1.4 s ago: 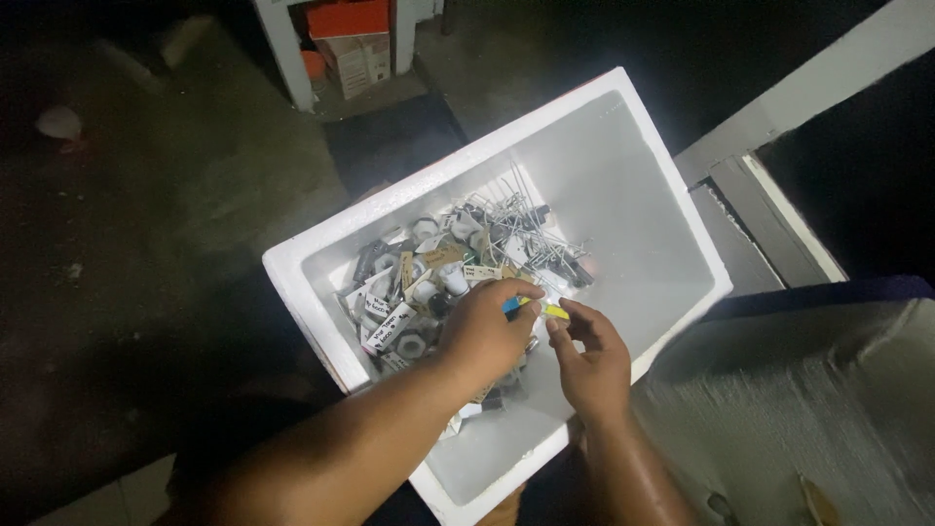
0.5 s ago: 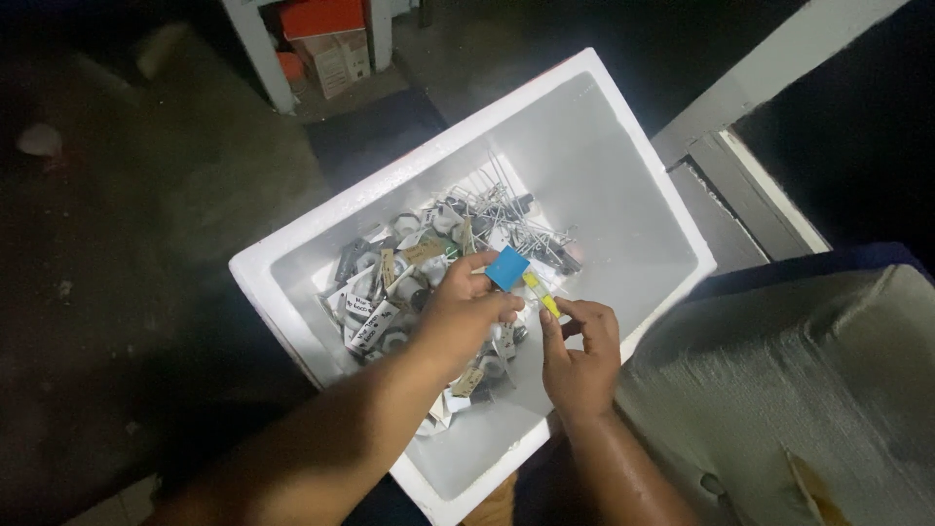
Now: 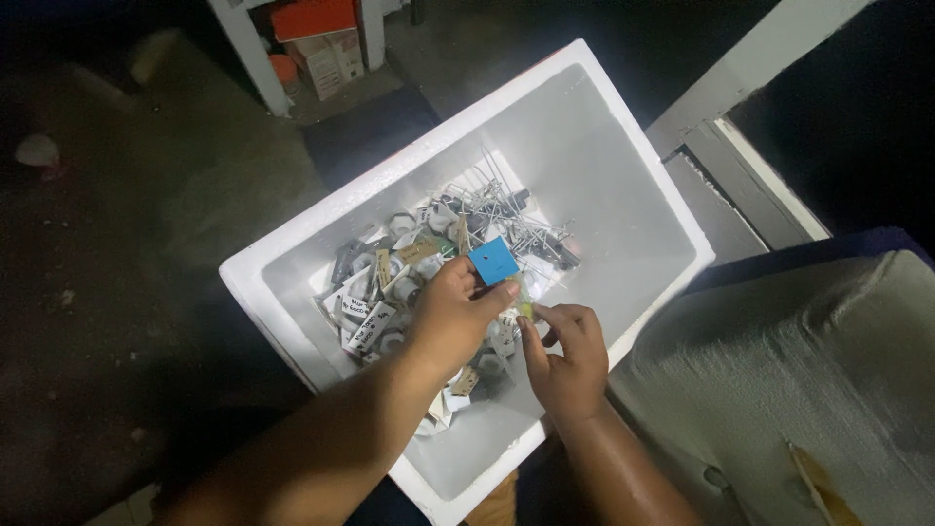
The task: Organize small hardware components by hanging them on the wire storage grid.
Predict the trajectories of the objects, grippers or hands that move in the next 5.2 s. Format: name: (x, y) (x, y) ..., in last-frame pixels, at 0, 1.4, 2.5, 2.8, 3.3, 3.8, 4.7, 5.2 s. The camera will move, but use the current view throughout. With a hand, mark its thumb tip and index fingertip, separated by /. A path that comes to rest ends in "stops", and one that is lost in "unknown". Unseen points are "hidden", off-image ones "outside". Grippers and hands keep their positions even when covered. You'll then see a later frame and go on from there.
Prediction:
clear packet with blue header and yellow tool: (511, 288) (515, 299) (538, 317) (562, 322) (579, 356) (637, 413) outside outside
left hand: (521, 284)/(502, 268) (521, 285)/(505, 285) (523, 337)/(524, 315) (530, 366)/(535, 339) (539, 391)/(544, 374) (602, 456)/(588, 461) outside outside
right hand: (525, 317)/(537, 307) (535, 320)/(525, 329) (566, 311)/(553, 315) (593, 315)/(580, 314) (597, 345)/(588, 350) (661, 396)/(654, 391) outside outside

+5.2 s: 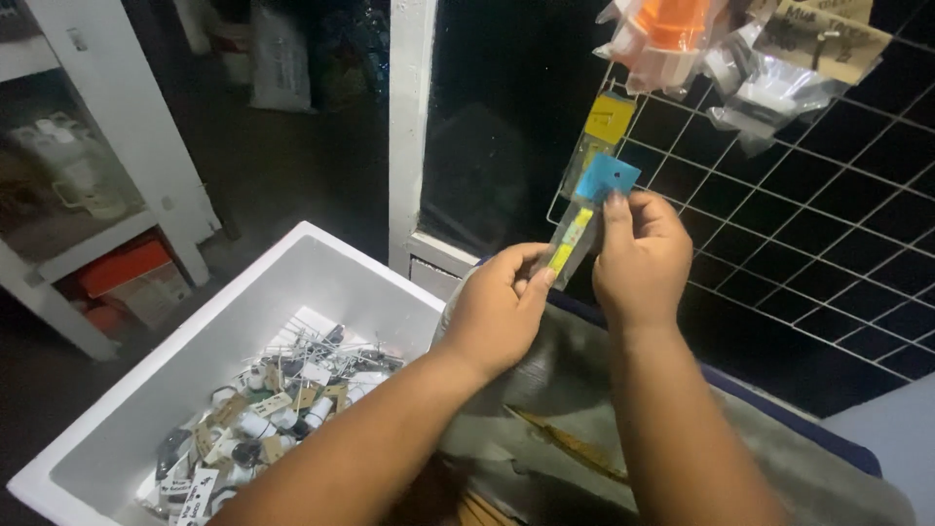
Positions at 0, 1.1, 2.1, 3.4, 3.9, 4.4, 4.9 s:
clear packet with blue header and yellow tool: (584, 216) (588, 158) (595, 148) stops
left hand: (548, 267)/(548, 250) (561, 216)/(558, 204) (557, 255)/(550, 232) (257, 432)/(266, 413) (268, 465)/(280, 450) (273, 474)/(291, 453) (272, 476)/(280, 470)
right hand: (618, 197)/(602, 206) (614, 144)/(608, 150) (574, 232)/(589, 231) (331, 454)/(336, 441) (318, 473)/(332, 440) (314, 407)/(316, 380) (329, 400)/(328, 390)

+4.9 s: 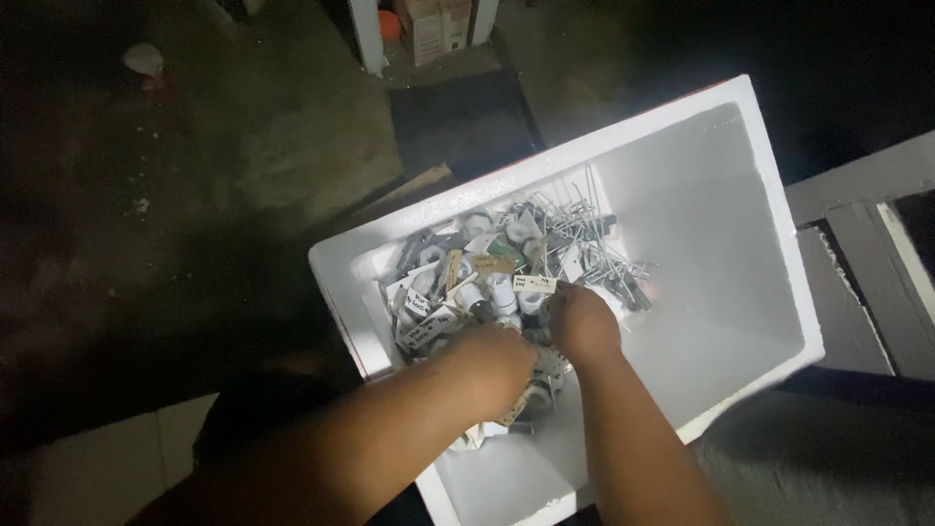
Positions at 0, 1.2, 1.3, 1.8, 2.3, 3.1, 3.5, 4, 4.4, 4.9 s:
white metal display hook: (546, 266) (545, 273) (550, 283) (583, 325) (576, 289) (554, 289) (551, 348) (737, 482) outside hidden
left hand: (498, 378)/(505, 375) (530, 337)/(518, 301) (535, 328)/(523, 278) (540, 291)/(541, 252) (537, 287)/(531, 240) (547, 297)/(528, 244) (554, 325)/(550, 347) (721, 513)/(740, 439) outside unknown
right hand: (561, 305)/(562, 288) (593, 305)/(572, 304) (585, 303)/(575, 311) (621, 342)/(620, 365) (615, 318)/(608, 350) (577, 330)/(566, 354) (557, 391)/(569, 430) (680, 521)/outside outside outside

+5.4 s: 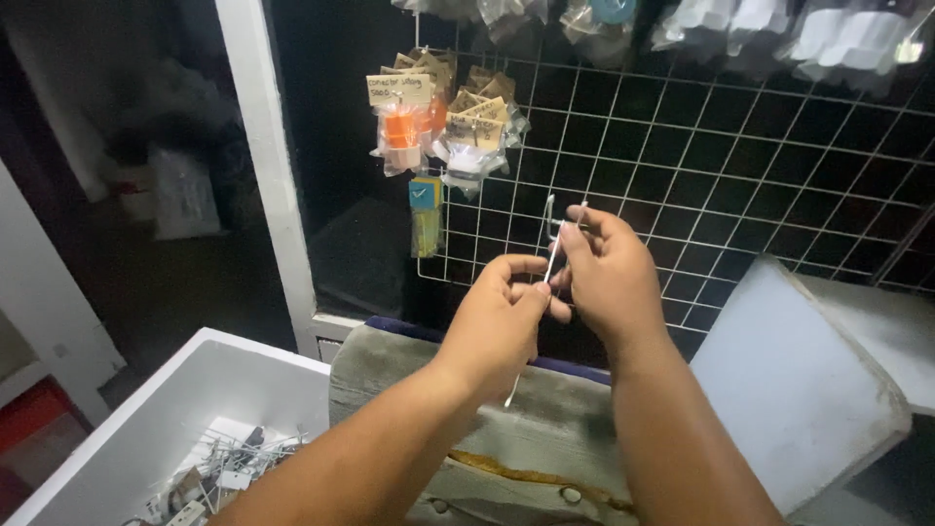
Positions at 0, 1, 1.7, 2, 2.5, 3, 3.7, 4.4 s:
white metal display hook: (545, 281) (522, 95) (520, 85) (521, 97) (527, 98) (527, 98) hidden hidden
left hand: (543, 287)/(546, 267) (536, 177)/(531, 134) (533, 181)/(518, 107) (526, 172)/(514, 101) (525, 194)/(510, 130) (532, 238)/(519, 178) (294, 402)/(311, 363) outside/(188, 525)
right hand: (560, 225)/(565, 214) (569, 106)/(564, 99) (576, 104)/(584, 97) (580, 114)/(589, 111) (586, 117)/(583, 122) (540, 164)/(550, 163) (355, 360)/(353, 354) (263, 494)/(263, 481)

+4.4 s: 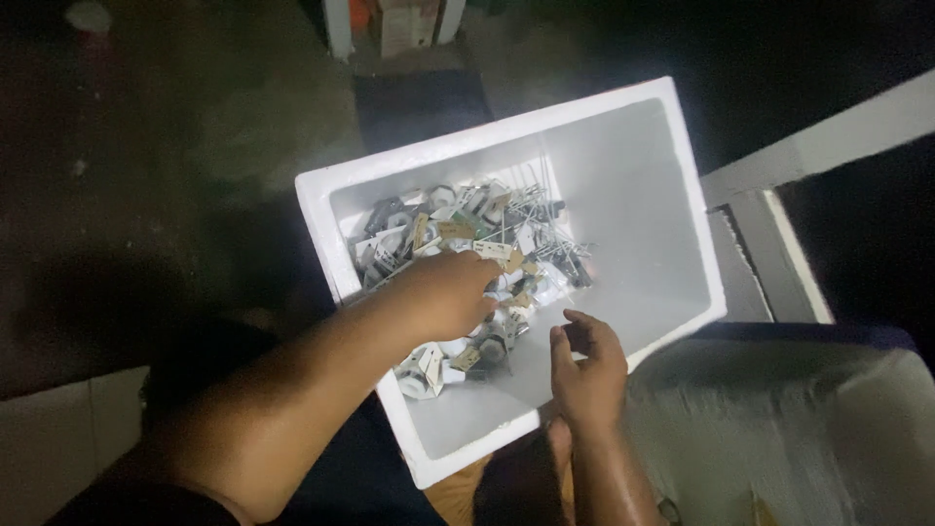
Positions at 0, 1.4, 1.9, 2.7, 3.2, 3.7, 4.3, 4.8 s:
small bagged fitting with white label: hidden (511, 270) (516, 293) (506, 320) (520, 267) (505, 281) hidden hidden
bagged white connector with brown tag: hidden (456, 242) (456, 242) (476, 267) (541, 246) (534, 238) (545, 240) (545, 240)
bagged white ring fitting with white tag: hidden hidden hidden hidden hidden hidden (409, 241) (499, 230)
left hand: (491, 302)/(493, 278) (474, 321)/(473, 282) (492, 302)/(485, 290) (471, 339)/(480, 343) (501, 259)/(492, 284) (490, 309)/(483, 314) (460, 356)/(468, 348) (463, 343)/(473, 341)
right hand: (562, 330)/(568, 315) (523, 267)/(519, 271) (527, 299)/(519, 289) (496, 255)/(486, 262) (562, 232)/(555, 233) (542, 242)/(522, 228) (417, 254)/(402, 239) (512, 233)/(511, 223)

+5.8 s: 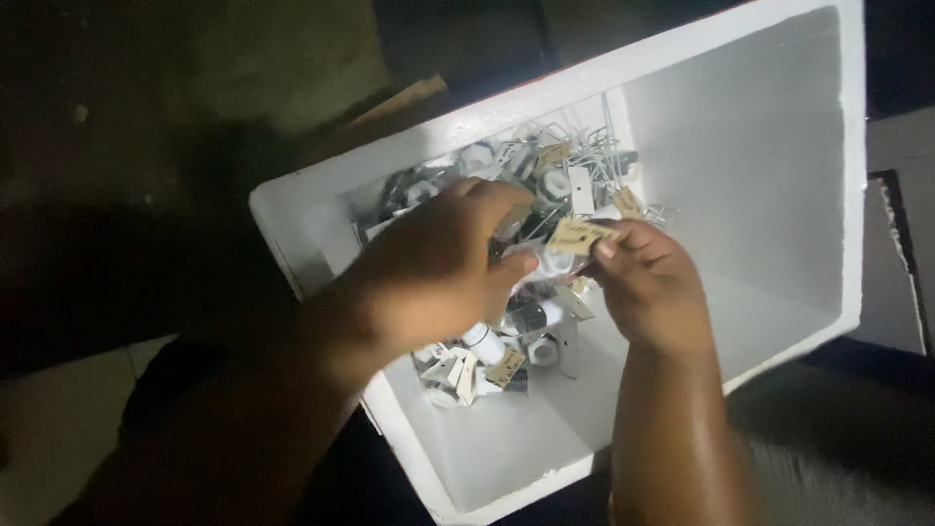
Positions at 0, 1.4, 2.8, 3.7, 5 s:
bagged white connector with brown tag: (564, 250) (539, 222) (551, 222) hidden hidden
bagged white nut labelled Mur Toren: hidden hidden hidden (573, 320) outside
left hand: (534, 258)/(530, 203) (504, 195)/(509, 196) (525, 211)/(524, 198) (559, 298)/(555, 280) outside
right hand: (603, 247)/(589, 247) (516, 264)/(523, 248) (483, 281)/(480, 281) (595, 317)/(586, 308) outside

